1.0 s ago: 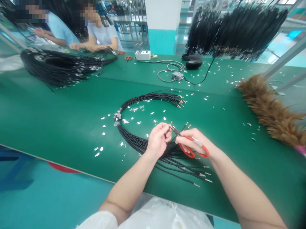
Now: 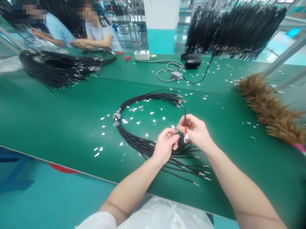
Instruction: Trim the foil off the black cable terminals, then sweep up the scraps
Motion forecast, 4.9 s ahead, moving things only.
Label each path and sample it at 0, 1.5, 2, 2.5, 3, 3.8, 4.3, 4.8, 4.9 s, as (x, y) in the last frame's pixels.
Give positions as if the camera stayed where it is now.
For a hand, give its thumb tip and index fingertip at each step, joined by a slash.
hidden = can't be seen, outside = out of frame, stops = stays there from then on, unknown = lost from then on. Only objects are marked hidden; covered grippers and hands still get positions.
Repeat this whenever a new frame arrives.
red-handled scissors: (186, 127) (181, 132) (182, 137) (188, 130) (185, 130) (183, 134) (182, 135) (173, 137) (172, 138)
left hand: (181, 135)/(177, 134) (166, 125)/(167, 128) (170, 127)/(170, 132) (170, 128)/(171, 131) (176, 134)/(174, 138) (175, 131)/(172, 133) (170, 128)/(169, 128) (167, 126)/(164, 125) (164, 125)/(164, 125)
right hand: (178, 128)/(181, 124) (170, 134)/(176, 130) (172, 138)/(178, 134) (176, 129)/(180, 124) (174, 129)/(179, 124) (176, 128)/(178, 126) (170, 135)/(176, 129) (165, 136)/(172, 132) (164, 136)/(171, 133)

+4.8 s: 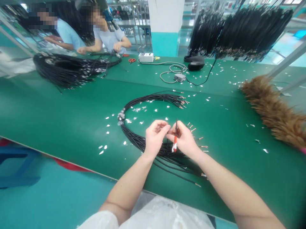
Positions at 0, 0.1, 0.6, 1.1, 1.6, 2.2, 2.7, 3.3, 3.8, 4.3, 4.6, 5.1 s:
red-handled scissors: (175, 137) (174, 139) (177, 135) (188, 140) (190, 141) (234, 162) (194, 165) (197, 166) (222, 155) (225, 153) (227, 153) (200, 151)
tied bundle of black cables: (138, 141) (138, 141) (138, 142) (138, 142) (139, 141) (140, 143) (143, 144) (145, 141) (146, 142) (146, 142) (144, 141) (139, 139)
left hand: (170, 126)/(167, 125) (167, 125)/(167, 125) (168, 126)/(168, 130) (168, 128)/(167, 130) (171, 130)/(167, 133) (176, 159)/(174, 136) (177, 151)/(177, 138) (174, 122)/(169, 117) (188, 173)/(190, 163) (190, 185)/(192, 169) (190, 169)/(189, 167) (170, 118)/(170, 120)
right hand: (167, 136)/(175, 133) (167, 136)/(174, 133) (170, 131)/(174, 131) (176, 142)/(182, 148) (182, 138)/(182, 147) (222, 159)/(225, 154) (189, 168)/(190, 161) (194, 165)/(190, 164) (214, 148)/(215, 145) (217, 148)/(218, 146) (218, 147)/(219, 146) (190, 148)/(192, 143)

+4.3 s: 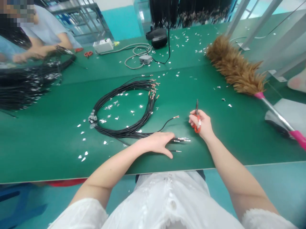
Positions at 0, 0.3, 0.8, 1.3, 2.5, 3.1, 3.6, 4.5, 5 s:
red-handled scissors: (197, 118) (199, 118) (174, 123) (154, 98) (153, 105) (158, 114) (159, 114) (152, 107) (154, 112)
tied bundle of black cables: (123, 134) (124, 134) (111, 133) stops
left hand: (173, 154)/(174, 141) (173, 142)/(172, 141) (135, 103)/(138, 105) (144, 108)/(144, 110) (143, 109)/(145, 114) (139, 108)/(139, 111) (140, 109)/(140, 112) (145, 111)/(146, 114) (147, 112)/(145, 114)
right hand: (190, 116)/(191, 114) (191, 115)/(193, 114) (165, 124)/(166, 119) (144, 98)/(149, 94) (143, 106)/(150, 101) (149, 118)/(154, 114) (149, 117)/(154, 114) (142, 107)/(149, 103) (147, 108)/(149, 108)

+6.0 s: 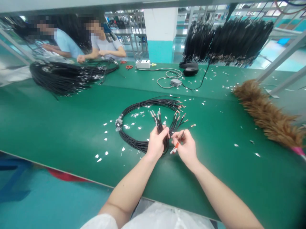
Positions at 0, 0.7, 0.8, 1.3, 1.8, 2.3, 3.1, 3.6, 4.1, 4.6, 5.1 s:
red-handled scissors: (178, 144) (179, 151) (180, 151) (184, 149) (185, 145) (186, 153) (186, 156) (205, 129) (193, 135) stops
left hand: (170, 129)/(167, 129) (171, 129)/(172, 127) (173, 133)/(174, 132) (172, 132)/(173, 132) (174, 132)/(173, 135) (173, 132)/(173, 132) (175, 135)/(176, 136) (183, 142)/(184, 145) (182, 142)/(180, 146) (180, 139)/(175, 140) (180, 139)/(174, 138)
right hand: (173, 138)/(176, 138) (171, 146)/(176, 145) (172, 147)/(177, 146) (175, 144)/(180, 144) (176, 141)/(182, 141) (176, 149)/(178, 156) (177, 147)/(179, 155) (192, 124)/(198, 119) (180, 134)/(184, 130) (178, 133)/(183, 127) (180, 133)/(185, 129)

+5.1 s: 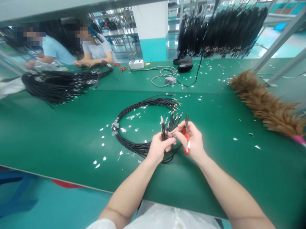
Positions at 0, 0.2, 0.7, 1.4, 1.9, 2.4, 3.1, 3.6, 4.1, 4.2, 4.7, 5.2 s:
red-handled scissors: (186, 135) (187, 133) (185, 142) (187, 139) (187, 136) (181, 139) (181, 144) (177, 147) (183, 146) (185, 146) (184, 148) (192, 146)
left hand: (176, 138)/(170, 138) (177, 139)/(172, 138) (170, 134)/(169, 136) (169, 134)/(168, 135) (174, 138)/(172, 139) (175, 137)/(170, 137) (172, 135)/(171, 134) (169, 133)/(168, 133) (170, 133)/(168, 136) (167, 132)/(166, 133) (168, 134)/(166, 136) (170, 136)/(169, 138)
right hand: (175, 132)/(180, 128) (175, 131)/(182, 128) (175, 144)/(180, 140) (178, 140)/(182, 137) (175, 132)/(180, 130) (174, 134)/(177, 132) (169, 143)/(176, 139) (171, 144)/(176, 142) (172, 142)/(174, 140) (172, 145)/(173, 147) (174, 145)/(175, 152) (181, 142)/(184, 147)

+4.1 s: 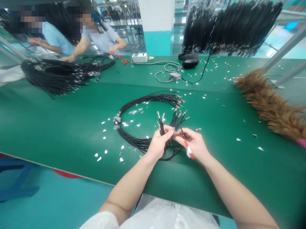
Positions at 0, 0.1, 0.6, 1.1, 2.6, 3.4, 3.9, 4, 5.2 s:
red-handled scissors: (186, 144) (189, 144) (188, 146) (196, 145) (189, 135) (189, 142) (189, 141) (189, 141) (187, 131)
left hand: (174, 130)/(172, 133) (170, 128)/(170, 130) (172, 131)/(170, 132) (174, 133)/(173, 135) (179, 136)/(175, 137) (174, 131)/(173, 131) (177, 133)/(175, 134) (178, 134)/(174, 135) (177, 136)/(177, 138)
right hand: (175, 139)/(178, 137) (176, 142)/(176, 144) (177, 143)/(178, 150) (185, 140)/(188, 145) (179, 130)/(183, 127) (179, 141)/(185, 139) (181, 139)/(186, 137) (181, 140)/(186, 137) (176, 129)/(182, 125)

